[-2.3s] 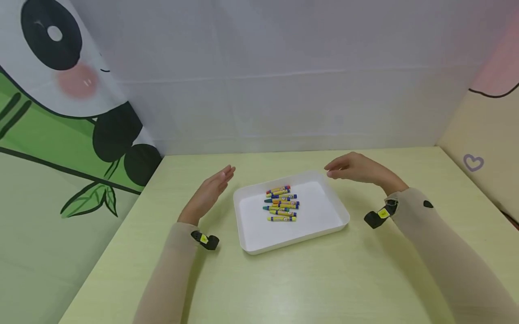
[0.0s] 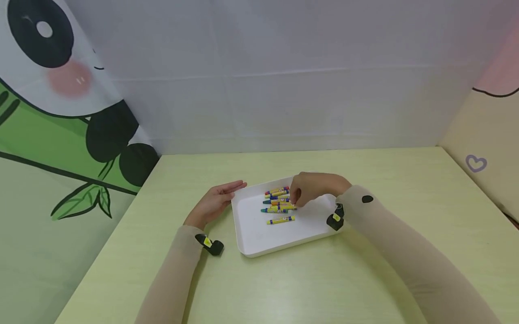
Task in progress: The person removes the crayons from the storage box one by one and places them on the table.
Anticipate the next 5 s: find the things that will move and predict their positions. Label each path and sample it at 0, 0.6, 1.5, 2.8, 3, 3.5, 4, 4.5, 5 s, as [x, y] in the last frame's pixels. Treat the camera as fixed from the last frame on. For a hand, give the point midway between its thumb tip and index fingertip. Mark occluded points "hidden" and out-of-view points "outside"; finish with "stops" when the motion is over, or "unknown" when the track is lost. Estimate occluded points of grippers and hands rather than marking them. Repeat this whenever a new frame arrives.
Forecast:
yellow crayon: [285, 207] [322, 181] [357, 189] [352, 194] stops
yellow crayon: [281, 221] [281, 221] [281, 221] [281, 221] [281, 221] [281, 221] [279, 223] [280, 219] [308, 191]
right hand: [289, 206] [325, 183] [357, 193] [312, 184] [298, 192] [282, 214] [281, 222] [284, 218] [311, 195]

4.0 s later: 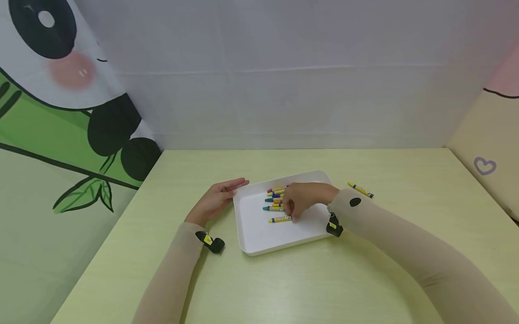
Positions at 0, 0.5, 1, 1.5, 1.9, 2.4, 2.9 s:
yellow crayon: [282, 220] [284, 216] [312, 187] [352, 177] [369, 188] stops
right hand: [284, 219] [288, 214] [315, 191] [352, 183] [368, 192] [369, 193] [345, 179]

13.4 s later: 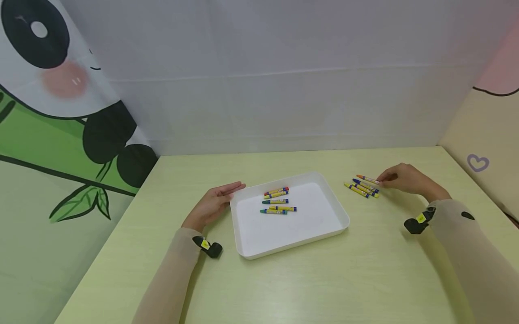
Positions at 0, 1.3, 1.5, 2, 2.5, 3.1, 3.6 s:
right hand: [370, 184] [373, 189] [373, 189] [374, 189] [371, 188] [358, 176] [323, 175]

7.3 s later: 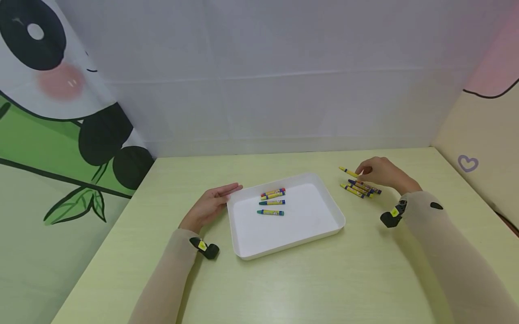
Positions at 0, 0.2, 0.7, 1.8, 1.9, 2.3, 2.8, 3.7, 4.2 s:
golden yellow crayon: [349, 172] [357, 175] [367, 179] [369, 183] stops
right hand: [348, 178] [355, 180] [366, 183] [360, 178] [356, 176] [329, 173] [289, 187] [271, 202] [272, 199]

